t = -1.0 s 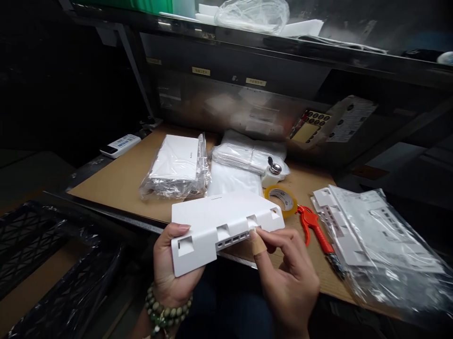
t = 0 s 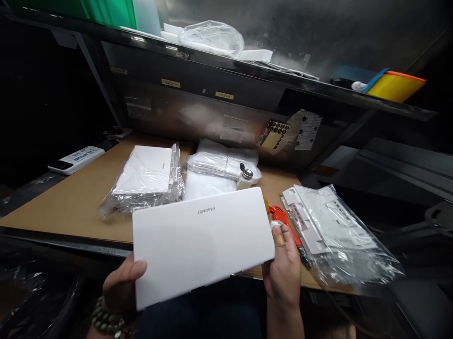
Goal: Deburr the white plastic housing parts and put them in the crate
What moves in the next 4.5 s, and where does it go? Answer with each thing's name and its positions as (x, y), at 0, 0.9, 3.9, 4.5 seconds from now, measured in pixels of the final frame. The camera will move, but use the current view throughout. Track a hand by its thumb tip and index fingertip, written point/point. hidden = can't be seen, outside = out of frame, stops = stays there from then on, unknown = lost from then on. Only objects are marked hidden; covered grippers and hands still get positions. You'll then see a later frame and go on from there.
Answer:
white plastic housing: (204, 247) (214, 241) (198, 258) (219, 263)
small white wipe: (275, 225) (259, 228) (260, 214) (226, 209)
left hand: (145, 258)/(166, 225) (198, 247)/(201, 241) (171, 241)/(174, 228) (213, 233)/(198, 212)
right hand: (275, 228)/(271, 224) (262, 235)/(258, 227) (270, 218)/(265, 214) (235, 216)/(225, 210)

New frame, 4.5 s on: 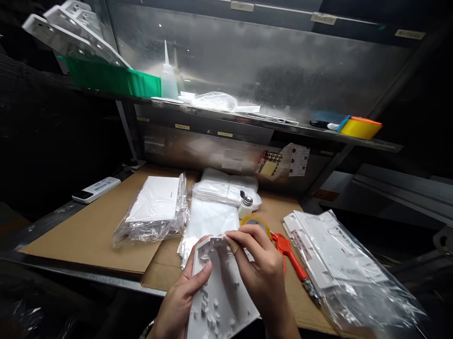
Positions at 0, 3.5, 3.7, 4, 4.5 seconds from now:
white plastic housing: (219, 292) hidden (288, 320) (256, 320) (207, 308)
clear plastic bag: (210, 222) (210, 222) (222, 236) (225, 228) (223, 230)
left hand: (214, 258)/(201, 239) (204, 248)/(197, 250) (210, 240)/(204, 242) (224, 244)/(209, 237) (225, 260)/(211, 255)

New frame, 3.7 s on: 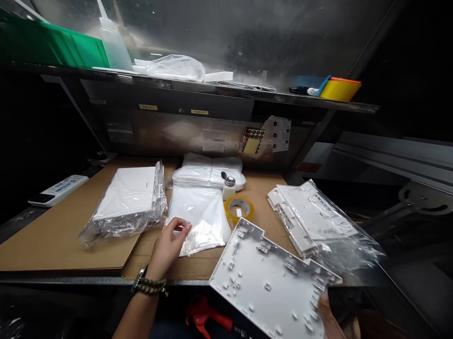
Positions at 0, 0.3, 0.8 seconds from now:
white plastic housing: (273, 282) (241, 289) (190, 289)
clear plastic bag: (199, 219) (200, 210) (196, 212)
left hand: (191, 225)/(187, 228) (205, 227)/(190, 222) (206, 242)/(192, 240)
right hand: (317, 292)/(295, 279) (285, 265)/(262, 260) (232, 248)/(218, 260)

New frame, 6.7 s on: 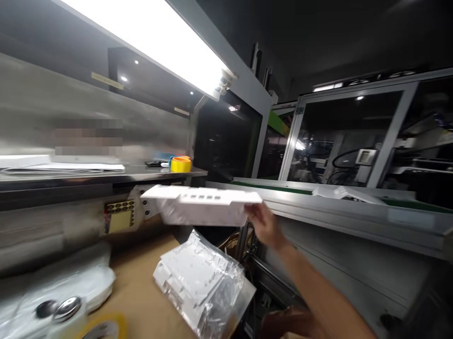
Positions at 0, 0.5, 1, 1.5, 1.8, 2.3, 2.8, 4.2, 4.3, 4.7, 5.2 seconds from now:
small white wipe: hidden hidden hidden hidden hidden hidden hidden (65, 306) (65, 305) (51, 314) hidden
right hand: (247, 207)/(243, 198) outside outside outside outside outside outside (74, 302)/(66, 308) (74, 301)/(67, 307) (61, 311)/(53, 318) unknown

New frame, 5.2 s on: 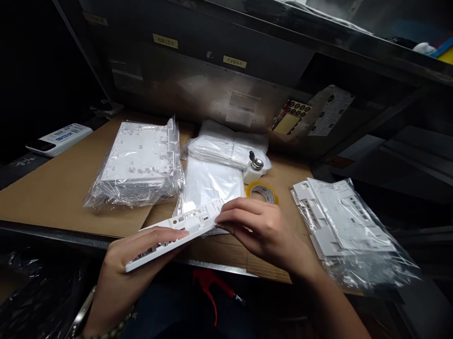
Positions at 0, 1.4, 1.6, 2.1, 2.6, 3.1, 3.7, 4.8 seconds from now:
white plastic housing: (184, 231) (187, 227) (191, 226) (198, 230) (213, 239) (252, 244) (219, 221) (172, 218)
small white wipe: (216, 223) (248, 203) (221, 225) (277, 198) (296, 211) (360, 251) (172, 300) (274, 240)
left hand: (181, 248)/(185, 240) (175, 248)/(186, 239) (188, 245)/(200, 238) (180, 249)/(186, 245) (187, 254)/(188, 253) (77, 248)/(178, 187) (190, 204)/(199, 182) (120, 207)/(132, 194)
right hand: (226, 222)/(218, 221) (249, 204)/(248, 206) (228, 226)/(225, 230) (283, 200)/(280, 201) (300, 212)/(290, 212) (363, 243)/(349, 245) (189, 307)/(179, 298) (281, 246)/(276, 239)

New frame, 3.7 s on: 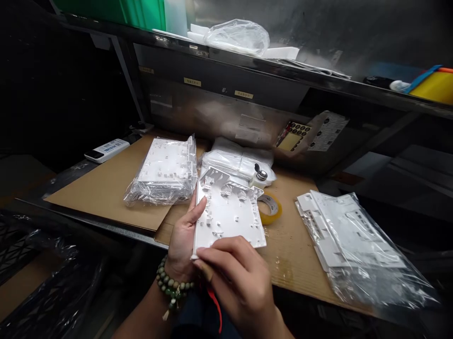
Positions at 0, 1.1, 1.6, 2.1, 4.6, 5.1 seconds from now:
white plastic housing: (228, 215) (188, 216) (199, 228) (212, 243) (85, 298) (146, 297)
red air blow gun: (214, 303) (214, 303) (214, 303) (214, 303) hidden (216, 290)
small white wipe: (195, 256) (273, 233) (288, 207) (289, 205) hidden hidden
left hand: (208, 198)/(213, 184) (152, 201)/(160, 193) unknown
right hand: (206, 265)/(200, 254) (278, 239)/(274, 231) (298, 214)/(295, 205) (289, 208)/(286, 204) unknown

